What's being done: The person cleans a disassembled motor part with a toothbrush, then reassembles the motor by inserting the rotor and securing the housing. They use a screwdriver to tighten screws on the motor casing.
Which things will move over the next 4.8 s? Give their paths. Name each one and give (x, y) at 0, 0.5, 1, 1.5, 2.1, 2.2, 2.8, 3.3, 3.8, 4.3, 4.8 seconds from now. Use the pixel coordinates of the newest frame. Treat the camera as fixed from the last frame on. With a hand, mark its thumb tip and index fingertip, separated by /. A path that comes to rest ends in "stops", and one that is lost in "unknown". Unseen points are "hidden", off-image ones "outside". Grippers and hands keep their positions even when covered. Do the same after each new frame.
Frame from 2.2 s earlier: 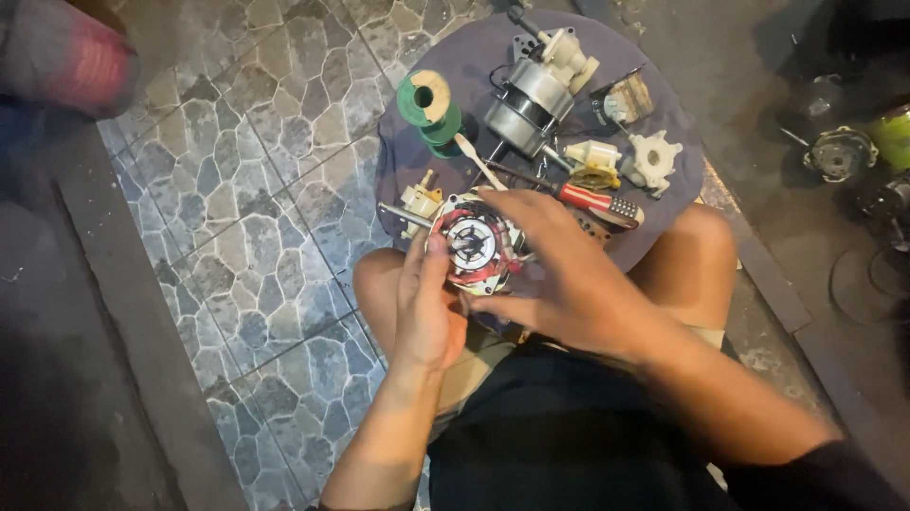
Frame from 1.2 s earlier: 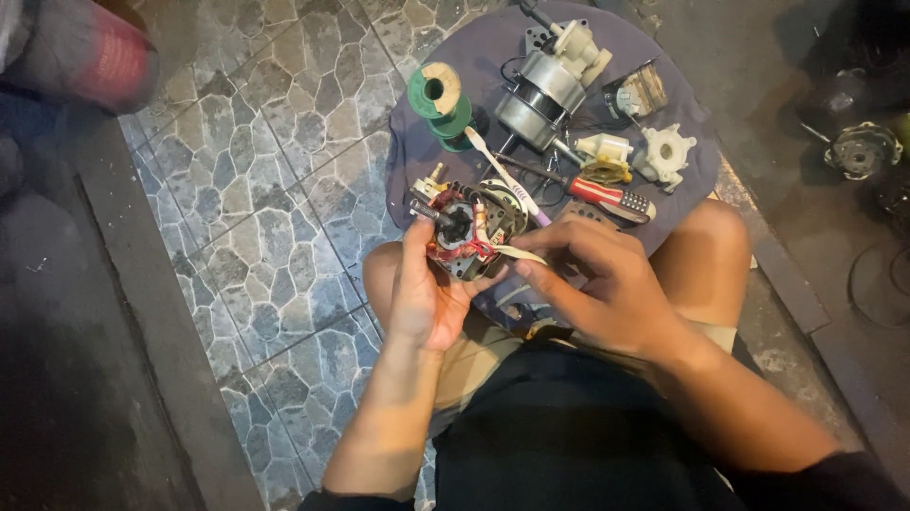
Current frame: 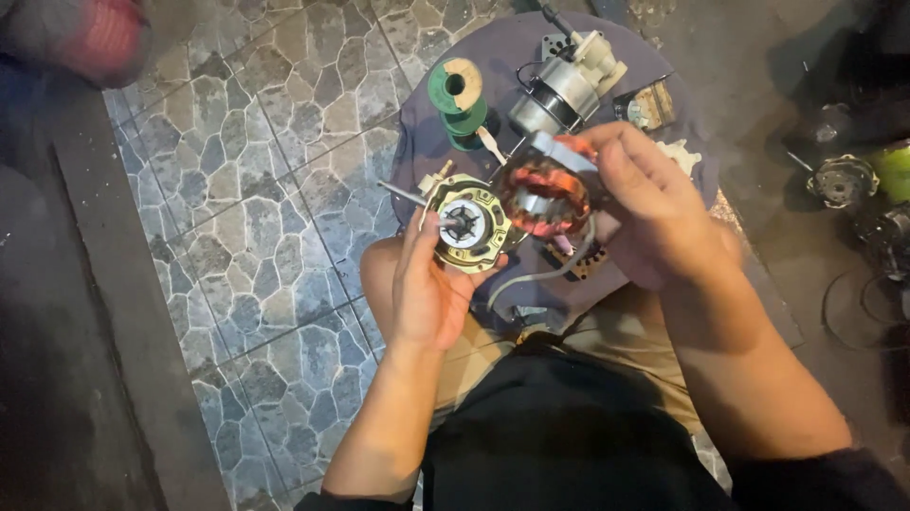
motor front housing with rotor and side rod: (465, 224) (454, 213) (463, 216) (472, 219) (488, 209) (486, 213) (488, 215) (486, 217) (485, 206) (483, 208) (484, 200)
stator with red copper windings: (546, 187) (505, 220) (490, 220) (488, 215) (521, 210) (522, 213) (530, 216) (529, 217) (526, 197) (523, 189) (531, 191)
left hand: (430, 221)/(449, 194) (450, 223)/(435, 184) (466, 231)/(444, 194) (437, 233)/(443, 200) (485, 256)/(462, 191) (487, 258)/(463, 191) (507, 262)/(473, 193) (504, 267)/(469, 191) (517, 257)/(474, 175) (512, 237)/(479, 170) (511, 237)/(482, 168)
right hand: (616, 154)/(576, 156) (555, 210)/(512, 193) (537, 196)/(512, 186) (504, 277)/(515, 177) (540, 269)/(548, 167) (542, 271)/(547, 170) (549, 272)/(558, 169) (547, 270)/(549, 170) (540, 246)/(542, 149) (548, 222)/(546, 156) (540, 232)/(549, 151)

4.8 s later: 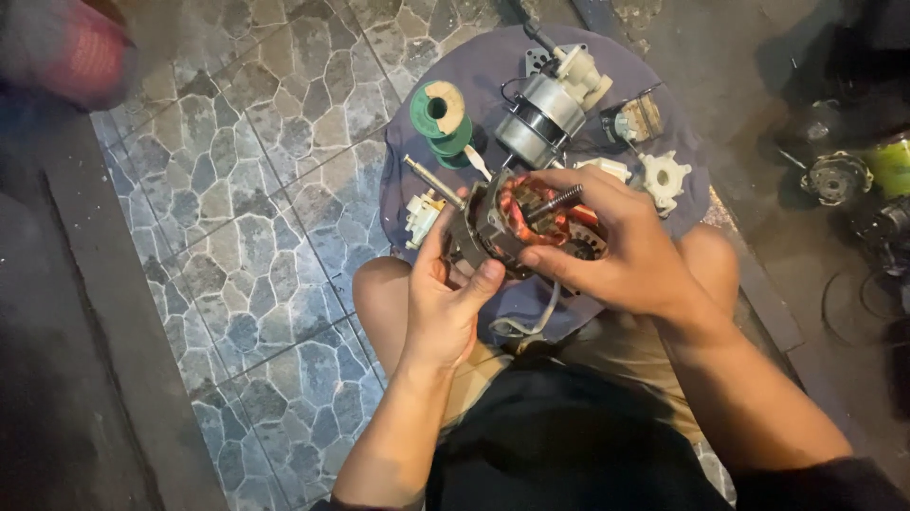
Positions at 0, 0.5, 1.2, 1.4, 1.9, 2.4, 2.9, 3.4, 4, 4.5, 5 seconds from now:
motor front housing with rotor and side rod: (471, 230) (476, 229) (456, 238) (451, 238) (464, 232) (471, 247) (466, 239) (470, 238) (472, 242) (471, 245) (480, 242)
stator with red copper windings: (518, 220) (523, 226) (574, 181) (569, 192) (520, 228) (496, 247) (502, 242) (509, 247) (512, 250) (509, 252) (516, 249)
left hand: (499, 268)/(468, 196) (494, 281)/(463, 200) (416, 261)/(449, 221) (419, 253)/(452, 217) (448, 251)/(447, 194) (450, 260)/(452, 208) (454, 265)/(446, 213) (464, 274)/(456, 208) (476, 281)/(462, 207) stops
right hand: (529, 262)/(533, 181) (521, 284)/(534, 181) (642, 191)/(596, 149) (648, 196)/(594, 133) (558, 228)/(524, 183) (516, 236)/(496, 187) (489, 298)/(512, 187) (513, 301)/(524, 195) (523, 307)/(532, 201) (526, 309)/(530, 204) (528, 306)/(542, 201)

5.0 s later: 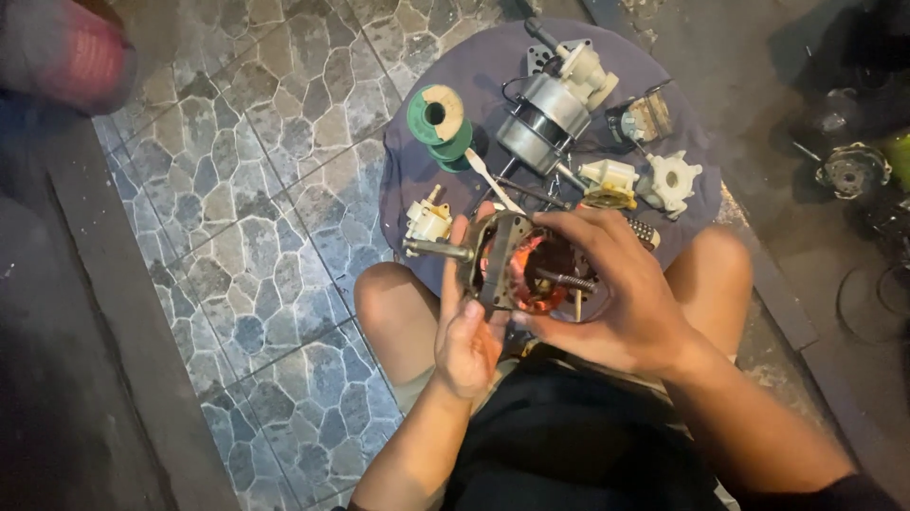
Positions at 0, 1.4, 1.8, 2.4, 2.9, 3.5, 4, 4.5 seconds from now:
motor front housing with rotor and side rod: (481, 258) (432, 247) (427, 267) (430, 279) (435, 265) (433, 259) (443, 256) (452, 258)
stator with red copper windings: (518, 265) (427, 266) (423, 278) (431, 291) (453, 276) (442, 265) (452, 261) (461, 266)
brass-colored perforated motor end cover: (506, 244) (506, 244) (506, 244) (492, 244) (516, 257) (486, 257) (502, 257) (509, 269)
left hand: (480, 304)/(462, 222) (414, 279)/(419, 214) (394, 288)/(400, 253) (400, 285)/(418, 251) (429, 275)/(424, 244) (431, 278)/(420, 233) (454, 280)/(439, 228) (457, 279)/(448, 229)
right hand: (531, 324)/(544, 217) (640, 228)/(656, 178) (535, 274)/(538, 248) (520, 269)/(515, 259) (569, 238)/(552, 234) (541, 267)/(525, 251) (539, 316)/(540, 222) (506, 321)/(551, 226)

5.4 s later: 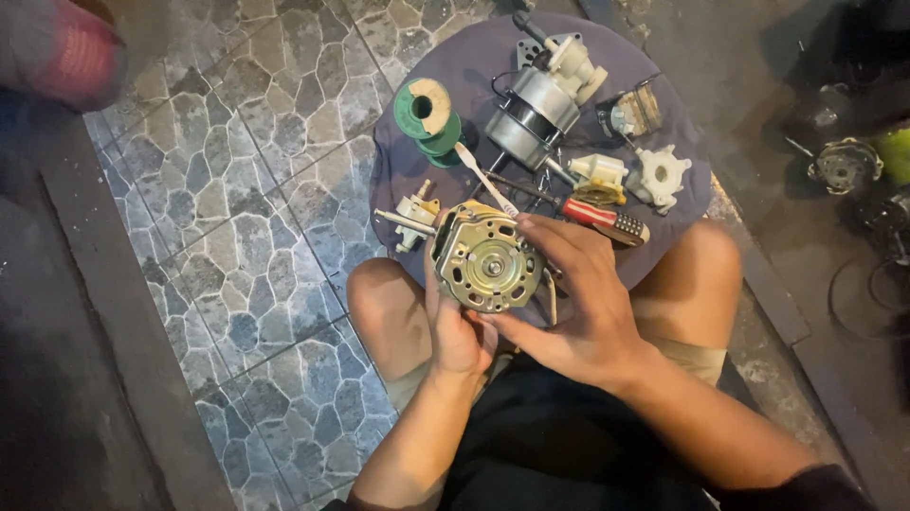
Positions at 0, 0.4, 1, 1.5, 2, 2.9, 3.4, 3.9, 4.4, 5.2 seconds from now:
motor front housing with rotor and side rod: (452, 244) (452, 243) (461, 237) (460, 240) (478, 242) (490, 275) (482, 285) stops
stator with red copper windings: (457, 254) (460, 250) (475, 241) (473, 244) (498, 245) (518, 276) (505, 285) (500, 274) (492, 275) (502, 278)
brass-colored perforated motor end cover: (491, 264) (498, 258) (515, 245) (512, 251) (542, 251) (569, 281) (556, 287) (549, 270) (542, 270) (564, 272)
left hand: (463, 278)/(451, 221) (435, 271)/(446, 218) (500, 293)/(448, 216) (494, 287)/(442, 215) (490, 300)/(467, 213) (534, 349)/(498, 214) (529, 360)/(520, 206) (537, 342)/(507, 206) (511, 323)/(496, 230) (519, 325)/(504, 229)
right hand: (493, 317)/(531, 228) (501, 315)/(534, 210) (523, 302)/(533, 197) (513, 306)/(536, 202) (511, 308)/(545, 189) (542, 333)/(553, 228) (540, 341)/(536, 235) (543, 331)/(534, 218) (540, 347)/(519, 224) (568, 325)/(567, 214)

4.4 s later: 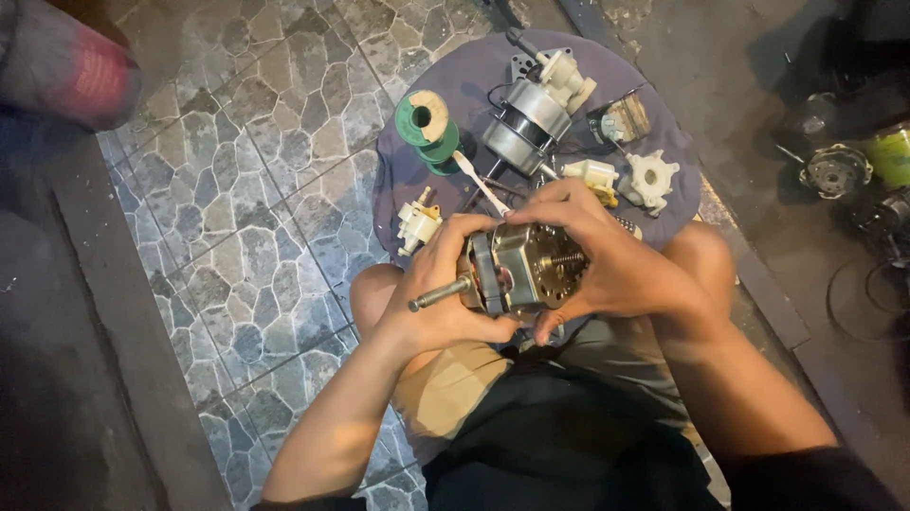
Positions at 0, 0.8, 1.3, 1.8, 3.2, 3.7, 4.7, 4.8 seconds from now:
motor front housing with rotor and side rod: (472, 274) (476, 274) (453, 257) (454, 278) (470, 281) (478, 293) stops
stator with red copper windings: (489, 271) (499, 272) (467, 232) (473, 255) (488, 279) (497, 290) stops
brass-colored perforated motor end cover: (537, 264) (557, 264) (619, 181) (608, 192) (536, 274) (534, 283) (529, 281) (527, 281)
left hand: (509, 318)/(492, 227) (516, 319)/(499, 225) (440, 254)/(478, 211) (449, 276)/(457, 222) (514, 328)/(495, 238) (518, 336)/(498, 243) (543, 347)/(507, 224) (545, 350)/(511, 221)
right hand: (538, 341)/(514, 220) (564, 318)/(559, 208) (633, 252)/(633, 128) (648, 225)/(635, 128) (567, 328)/(541, 233) (568, 335)/(537, 242) (554, 339)/(528, 244) (554, 346)/(525, 242)

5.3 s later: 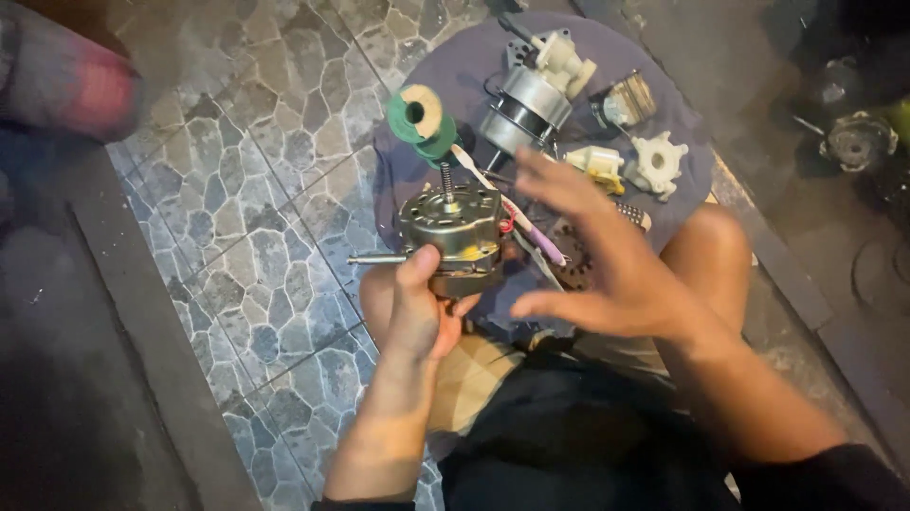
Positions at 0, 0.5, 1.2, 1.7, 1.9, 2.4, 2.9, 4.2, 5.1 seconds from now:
motor front housing with rotor and side rod: (458, 275) (471, 282) (470, 253) (489, 272) (489, 275) (477, 294) (480, 291) (438, 300) (421, 276)
stator with red copper windings: (456, 261) (471, 263) (479, 232) (490, 238) (487, 237) (476, 250) (479, 243) hidden hidden
brass-colored perforated motor end cover: (452, 221) (468, 232) (488, 215) (491, 223) (486, 223) (482, 229) (478, 234) (439, 294) (425, 289)
left hand: (429, 248)/(473, 222) (423, 246)/(470, 220) (437, 263)/(466, 231) (476, 267)/(471, 228) (484, 285)/(459, 228) (466, 289)/(459, 246) (472, 287)/(456, 236) (415, 308)/(443, 288) (416, 288)/(413, 254)
right hand: (514, 321)/(518, 185) (503, 297)/(491, 209) (488, 301)/(506, 200) (495, 308)/(513, 217) (503, 308)/(519, 223) (498, 346)/(481, 236) (505, 353)/(488, 229) (461, 347)/(439, 340) (532, 189)/(544, 207)

